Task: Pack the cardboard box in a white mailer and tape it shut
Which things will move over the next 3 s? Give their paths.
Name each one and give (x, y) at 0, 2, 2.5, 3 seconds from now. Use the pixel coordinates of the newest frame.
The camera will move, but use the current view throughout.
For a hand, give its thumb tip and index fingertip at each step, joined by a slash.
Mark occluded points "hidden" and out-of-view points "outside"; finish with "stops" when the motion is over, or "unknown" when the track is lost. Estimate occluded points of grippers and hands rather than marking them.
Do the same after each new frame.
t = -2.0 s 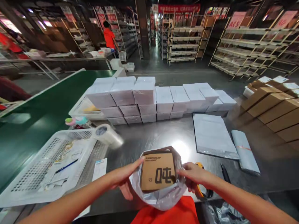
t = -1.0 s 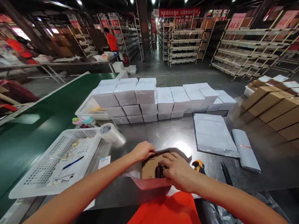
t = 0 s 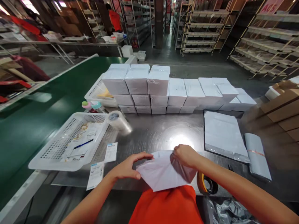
left hand: (143, 177)/(154, 157) (141, 164)/(135, 167) (138, 165)/(133, 166) (139, 162)/(137, 164)

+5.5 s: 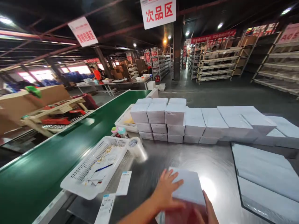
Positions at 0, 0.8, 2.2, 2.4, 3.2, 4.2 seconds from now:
white plastic mailer: (185, 193) (177, 199) (176, 198) (176, 200) (180, 192) (169, 197)
yellow and black tape dispenser: hidden outside (198, 208) (199, 209) (203, 198) outside
left hand: (183, 209)/(183, 182) (193, 177)/(188, 175) (190, 180)/(185, 175) (192, 169)/(184, 165) (199, 221)/(194, 213) (179, 168)/(171, 166)
right hand: (198, 203)/(201, 190) outside (209, 214)/(202, 200) (209, 213)/(202, 200) (210, 200)/(205, 190) outside/(196, 222)

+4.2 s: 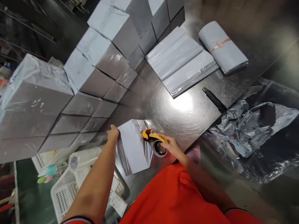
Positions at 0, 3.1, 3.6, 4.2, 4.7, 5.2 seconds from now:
white plastic mailer: (134, 146) (107, 171) (110, 169) (109, 169) (112, 167) (116, 156)
yellow and black tape dispenser: (156, 142) (125, 151) (135, 156) (140, 145) (141, 144) (157, 142)
left hand: (120, 125)/(116, 130) (77, 169)/(84, 167) (76, 173)/(85, 171) (109, 186)/(98, 166) (119, 195)/(130, 178) (122, 147)/(120, 143)
right hand: (160, 145)/(156, 136) (129, 149)/(124, 142) (141, 156)/(134, 147) (146, 147)/(140, 137) (146, 144)/(138, 137) (159, 145)/(151, 138)

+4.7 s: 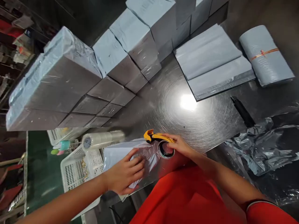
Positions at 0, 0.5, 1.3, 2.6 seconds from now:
white plastic mailer: (131, 159) (139, 150) (139, 145) (145, 131)
yellow and black tape dispenser: (161, 142) (178, 144) (169, 138) (159, 167)
left hand: (136, 187)/(147, 173) (145, 142)/(142, 137) (148, 160)/(151, 144) (143, 115)/(131, 107)
right hand: (166, 144)/(158, 134) (180, 147)/(171, 138) (177, 141)/(170, 132) (166, 170)/(157, 159)

